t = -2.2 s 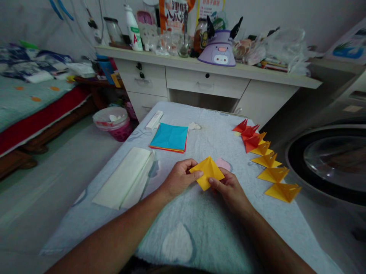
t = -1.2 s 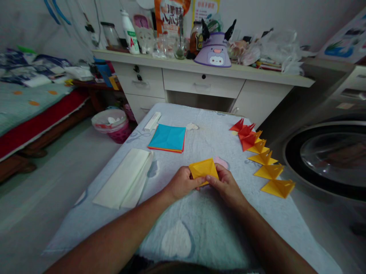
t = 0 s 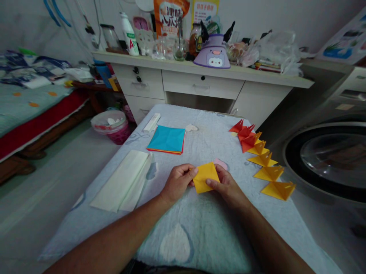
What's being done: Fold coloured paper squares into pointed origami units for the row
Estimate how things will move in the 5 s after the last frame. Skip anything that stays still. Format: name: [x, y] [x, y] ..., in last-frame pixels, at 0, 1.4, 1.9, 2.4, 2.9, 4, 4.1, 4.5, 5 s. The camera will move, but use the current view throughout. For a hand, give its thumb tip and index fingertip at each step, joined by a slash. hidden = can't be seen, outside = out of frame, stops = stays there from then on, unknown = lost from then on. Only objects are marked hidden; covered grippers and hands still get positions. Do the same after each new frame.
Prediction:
yellow folded origami paper: [206, 177] [201, 168] [201, 167] [202, 167] [201, 167] [201, 172] stops
left hand: [199, 169]/[197, 178] [203, 175]/[202, 175] [204, 177]/[203, 170] [201, 179]/[195, 157] [197, 178]/[194, 158] [194, 176]/[197, 173] [195, 177]/[200, 170] [200, 180]/[200, 174] [200, 179]/[199, 175]
right hand: [206, 181]/[205, 174] [218, 169]/[213, 170] [212, 172]/[212, 174] [212, 173]/[213, 167] stops

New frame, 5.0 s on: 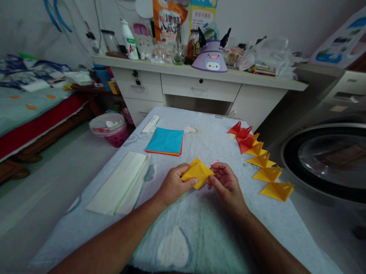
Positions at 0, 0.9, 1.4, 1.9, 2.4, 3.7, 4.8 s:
left hand: [199, 180]/[198, 176] [196, 173]/[196, 169] [196, 174]/[195, 168] [194, 174]/[192, 164] [196, 182]/[193, 163] [191, 176]/[197, 174] [194, 181]/[198, 173]
right hand: [210, 176]/[212, 168] [210, 180]/[209, 169] [210, 180]/[209, 168] [209, 181]/[208, 168] [208, 178]/[206, 173] [209, 176]/[209, 166] [209, 177]/[212, 165]

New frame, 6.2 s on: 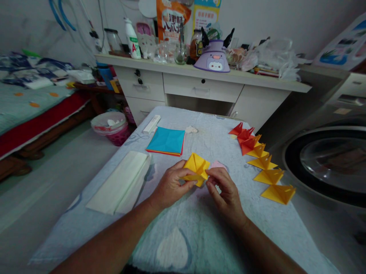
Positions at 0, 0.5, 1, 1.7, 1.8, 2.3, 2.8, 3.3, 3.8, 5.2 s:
yellow folded origami paper: [197, 169] [198, 170] [198, 172] [197, 173] [197, 174] [196, 176] [197, 179] [197, 181] [201, 175] [200, 175]
left hand: [193, 180]/[199, 180] [193, 181]/[200, 177] [197, 183]/[201, 180] [199, 183]/[200, 181] [199, 183]/[200, 182] [197, 182]/[196, 169] [198, 181]/[196, 180] [197, 178]/[196, 175] [200, 181]/[198, 168] [196, 182]/[197, 173]
right hand: [209, 184]/[205, 173] [208, 185]/[203, 178] [207, 185]/[204, 181] [205, 183]/[202, 184] [204, 183]/[201, 186] [205, 181]/[207, 178] [202, 184]/[207, 170] [201, 185]/[203, 190] [205, 181]/[205, 181] [202, 184]/[200, 182]

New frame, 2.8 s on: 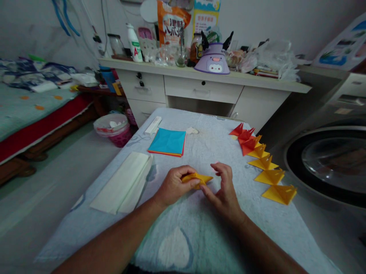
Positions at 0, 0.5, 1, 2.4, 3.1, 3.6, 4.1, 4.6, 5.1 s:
yellow folded origami paper: [198, 179] [198, 180] [202, 175] [201, 175] [201, 175] [195, 169] stops
left hand: [199, 181]/[197, 180] [198, 178]/[197, 175] [200, 181]/[199, 168] [197, 182]/[198, 173] [196, 181]/[200, 180] [197, 175]/[195, 169] [196, 181]/[198, 177] [194, 179]/[199, 176] [196, 176]/[197, 169]
right hand: [203, 184]/[208, 170] [202, 185]/[204, 190] [206, 180]/[206, 181] [203, 184]/[201, 182] [206, 183]/[208, 173] [212, 182]/[209, 173] [210, 183]/[207, 171] stops

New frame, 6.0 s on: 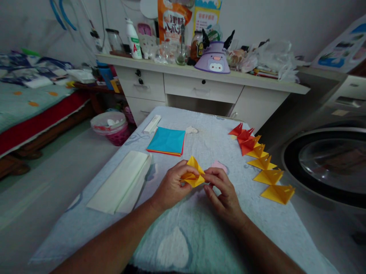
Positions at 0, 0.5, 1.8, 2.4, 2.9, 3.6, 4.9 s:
yellow folded origami paper: [195, 172] [195, 173] [197, 183] [198, 192] [199, 189] [203, 182] [208, 182]
left hand: [196, 183]/[200, 176] [198, 184]/[200, 182] [198, 188]/[200, 177] [201, 197]/[205, 168] [203, 193]/[203, 164] [208, 189]/[208, 186] [208, 192]/[207, 190]
right hand: [208, 188]/[201, 177] [208, 187]/[204, 180] [206, 184]/[206, 189] [205, 188]/[208, 191] [202, 188]/[204, 189] [204, 183]/[204, 181] [221, 172]/[222, 179]

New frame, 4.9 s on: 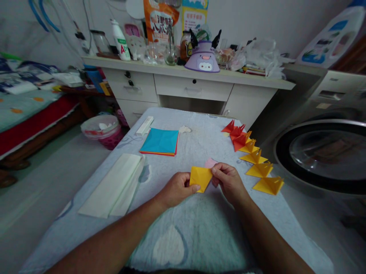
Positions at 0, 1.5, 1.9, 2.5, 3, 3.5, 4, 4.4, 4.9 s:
yellow folded origami paper: [201, 179] [197, 171] [196, 169] [196, 168] [193, 163] stops
left hand: [201, 189]/[201, 186] [196, 174]/[190, 166] [194, 173]/[188, 164] [193, 177]/[192, 175] [189, 174]/[189, 174] [190, 173]/[190, 172] [189, 174]/[190, 172] [187, 173]/[191, 162] [187, 173]/[190, 162]
right hand: [212, 168]/[215, 175] [206, 175]/[209, 161] [205, 175]/[208, 165] [206, 173]/[209, 166] [207, 173]/[207, 171] [207, 175]/[203, 167] [208, 176]/[205, 167] [208, 178]/[205, 165] [207, 180]/[204, 166]

